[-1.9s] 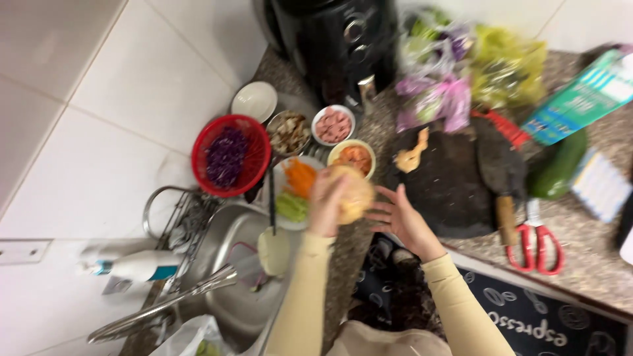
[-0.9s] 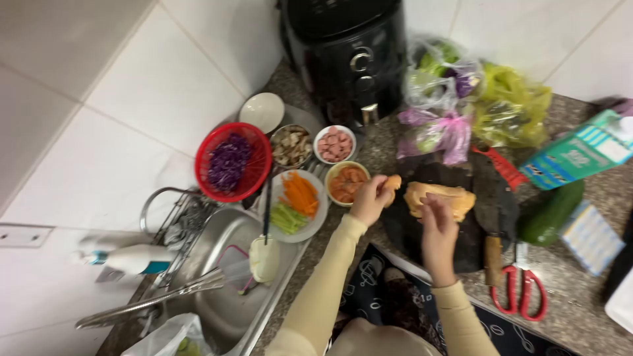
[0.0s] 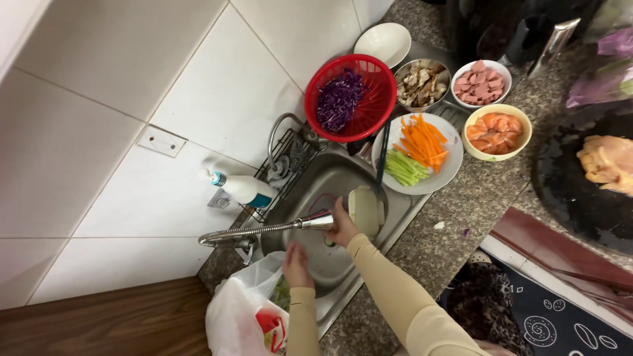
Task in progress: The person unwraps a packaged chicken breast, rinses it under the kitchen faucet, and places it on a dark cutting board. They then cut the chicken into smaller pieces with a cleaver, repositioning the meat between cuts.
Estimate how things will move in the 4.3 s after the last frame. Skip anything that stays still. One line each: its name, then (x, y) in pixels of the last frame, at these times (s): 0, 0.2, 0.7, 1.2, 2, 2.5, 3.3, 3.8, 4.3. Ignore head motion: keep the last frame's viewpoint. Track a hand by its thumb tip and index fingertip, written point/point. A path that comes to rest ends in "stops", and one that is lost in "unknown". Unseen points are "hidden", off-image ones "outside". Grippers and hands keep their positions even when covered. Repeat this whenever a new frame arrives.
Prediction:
thin raw chicken strip: hidden hidden (329, 205) (336, 195) (313, 217) (312, 217) hidden hidden (329, 221)
left hand: (299, 247)/(296, 240) (281, 240)/(275, 236) (249, 244)/(249, 240) (252, 242)/(248, 240) (313, 226)/(305, 213) (298, 233)/(295, 230) (277, 251)/(277, 244) (254, 263)/(255, 256) (311, 232)/(313, 226)
right hand: (336, 200)/(321, 210) (329, 202)/(325, 201) (333, 196)/(324, 199) (336, 178)/(325, 184) (305, 228)/(290, 196) (316, 225)/(300, 206) (283, 211)/(310, 207) (256, 198)/(271, 205) (328, 232)/(328, 220)

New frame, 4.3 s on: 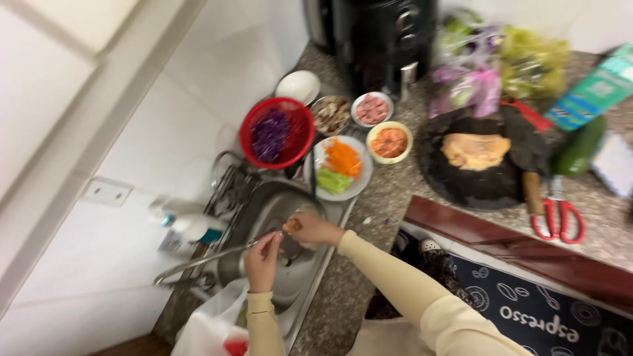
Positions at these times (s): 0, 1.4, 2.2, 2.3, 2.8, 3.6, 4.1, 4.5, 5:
large raw chicken breast: (475, 151) (517, 133) (493, 125) (496, 128) (481, 130) stops
thin raw chicken strip: (292, 225) (506, 112) (506, 112) (506, 112) (516, 123) (530, 156) (515, 164) (516, 162) (508, 170)
cleaver with wooden handle: (527, 158) (543, 158) (570, 151) (573, 153) (595, 147) (595, 156) (583, 163) (566, 169) (574, 172)
left hand: (277, 238)/(278, 233) (485, 161)/(480, 142) (462, 154)/(462, 131) (471, 153)/(470, 129) (504, 138)/(501, 129) (513, 152)/(517, 156) (497, 176)/(488, 172) (493, 177)/(487, 175) (474, 187)/(467, 186)
right hand: (293, 235)/(290, 226) (533, 203)/(545, 191) (558, 203)/(568, 195) (562, 204)/(573, 195) (581, 203)/(587, 196) (577, 210)/(585, 203) (572, 214)/(582, 205) (567, 226)/(574, 219) (568, 230)/(579, 221)

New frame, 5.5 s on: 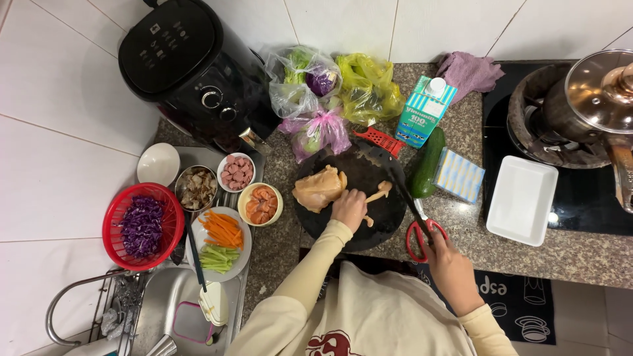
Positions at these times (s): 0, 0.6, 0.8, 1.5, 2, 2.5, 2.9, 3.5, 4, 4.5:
thin raw chicken strip: (375, 196) (369, 189) (371, 189) (367, 194) (366, 195) (364, 219) (364, 200) (363, 206) (365, 209) (376, 189)
cleaver with wooden handle: (408, 200) (405, 204) (429, 193) (382, 205) (376, 202) (389, 188) (388, 198) (367, 196) (391, 182) (397, 189)
left hand: (366, 204)/(361, 200) (362, 202)/(358, 202) (364, 203)/(360, 201) (357, 215)/(359, 204) (355, 214)/(358, 201) (366, 202)/(367, 192) (365, 208)/(356, 187) (358, 208)/(357, 206) (361, 206)/(359, 196) (376, 197)/(370, 191)
right hand: (426, 248)/(432, 236) (429, 246)/(435, 233) (436, 241)/(442, 229) (426, 258)/(408, 224) (410, 249)/(400, 219) (406, 235)/(408, 207) (408, 251)/(408, 222) (393, 244)/(387, 215) (406, 232)/(406, 204) (414, 237)/(417, 207)

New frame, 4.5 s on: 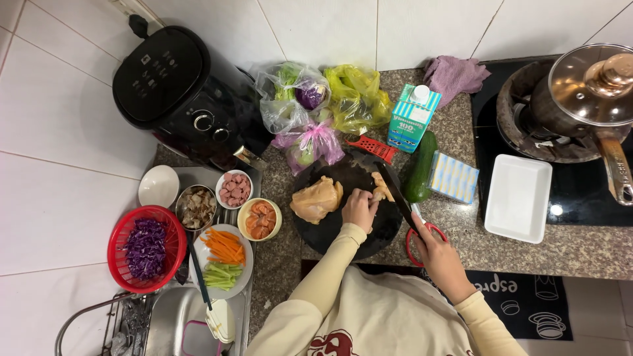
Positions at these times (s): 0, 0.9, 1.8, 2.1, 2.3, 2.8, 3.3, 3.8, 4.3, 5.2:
large raw chicken breast: (315, 200) (315, 200) (315, 200) (315, 200) (315, 200) (315, 200) (315, 200) (330, 193) (330, 204) (354, 220)
thin raw chicken strip: (377, 195) (369, 204) (367, 182) (364, 183) (363, 192) hidden hidden hidden hidden hidden
cleaver with wooden handle: (396, 194) (375, 216) (404, 199) (395, 203) (385, 205) (375, 202) (421, 207) (411, 204) (377, 205) (392, 199)
left hand: (377, 203)/(370, 197) (362, 217)/(361, 215) (371, 203)/(365, 191) (360, 196)/(356, 189) (357, 203)/(356, 200) (358, 208)/(355, 208) (377, 181)/(374, 175) (334, 206)/(326, 175) (332, 217)/(326, 198) (351, 233)/(356, 219)
right hand: (416, 241)/(417, 211) (408, 263)/(398, 231) (420, 247)/(421, 218) (417, 253)/(418, 223) (410, 253)/(408, 221) (406, 250)/(398, 220) (436, 261)/(441, 229) (429, 256)/(433, 226) (392, 253)/(392, 220) (406, 248)/(411, 218)

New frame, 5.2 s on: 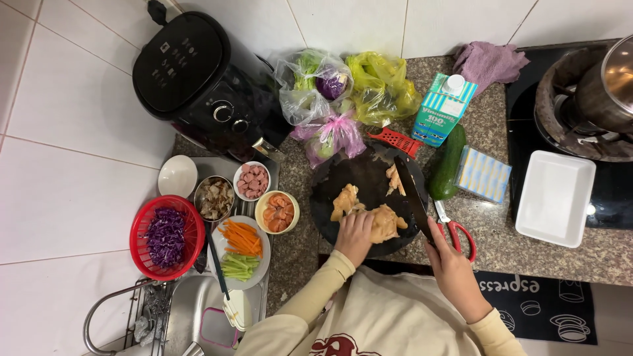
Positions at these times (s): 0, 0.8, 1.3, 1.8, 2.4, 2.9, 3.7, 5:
large raw chicken breast: (372, 218) (350, 196) (341, 208) (341, 208) (327, 199) (336, 191) (332, 196) (332, 196)
cleaver with wooden handle: (412, 198) (424, 188) (373, 211) (368, 222) (359, 214) (398, 230) (431, 218) (383, 229)
small raw chicken chunk: hidden hidden (373, 202) (373, 202) (373, 202) (373, 202) (381, 209) (373, 226)
left hand: (368, 230)/(374, 216) (342, 202)/(346, 193) (330, 216)/(334, 208) (330, 218)/(336, 209) (315, 199)/(321, 190) (321, 191)/(326, 186) (371, 193)/(380, 191) (370, 225)/(370, 232)
right hand: (426, 249)/(433, 218) (434, 243)/(443, 212) (383, 265)/(389, 234) (372, 273)/(379, 243) (373, 263)/(375, 234) (413, 280)/(415, 243) (440, 270)/(450, 237) (393, 288)/(398, 254)

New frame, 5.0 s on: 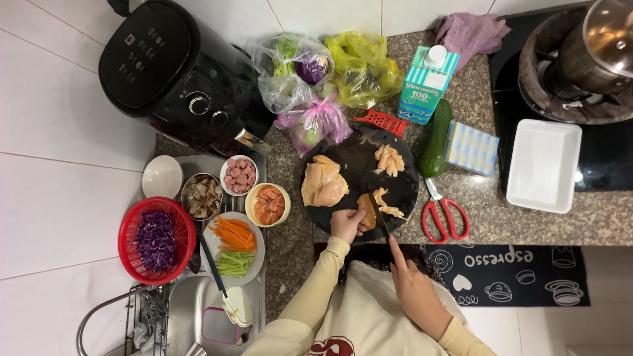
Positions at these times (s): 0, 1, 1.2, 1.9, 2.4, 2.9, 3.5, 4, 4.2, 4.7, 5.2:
cleaver with wooden handle: (378, 213) (372, 206) (374, 190) (441, 180) (428, 178) (403, 187) (386, 212) (389, 212) (377, 204) (378, 200) (397, 194)
small raw chicken chunk: (368, 211) (364, 213) (358, 210) (363, 214) (363, 208) (378, 197) (373, 200) stops
left hand: (364, 210)/(365, 217) (360, 211)/(358, 215) (357, 212)/(354, 211) (394, 184)/(388, 179) (366, 190)/(356, 190) (382, 202)/(377, 190) (366, 212)/(363, 198) (371, 212)/(371, 206) stops
right hand: (392, 271)/(395, 236) (395, 257)/(395, 228) (389, 233)/(391, 205) (448, 234)/(459, 204) (441, 232)/(448, 201) (420, 238)/(424, 208) (418, 263)/(411, 228) (428, 260)/(413, 224) (415, 251)/(404, 219) (416, 249)/(406, 219) (420, 241)/(417, 212)

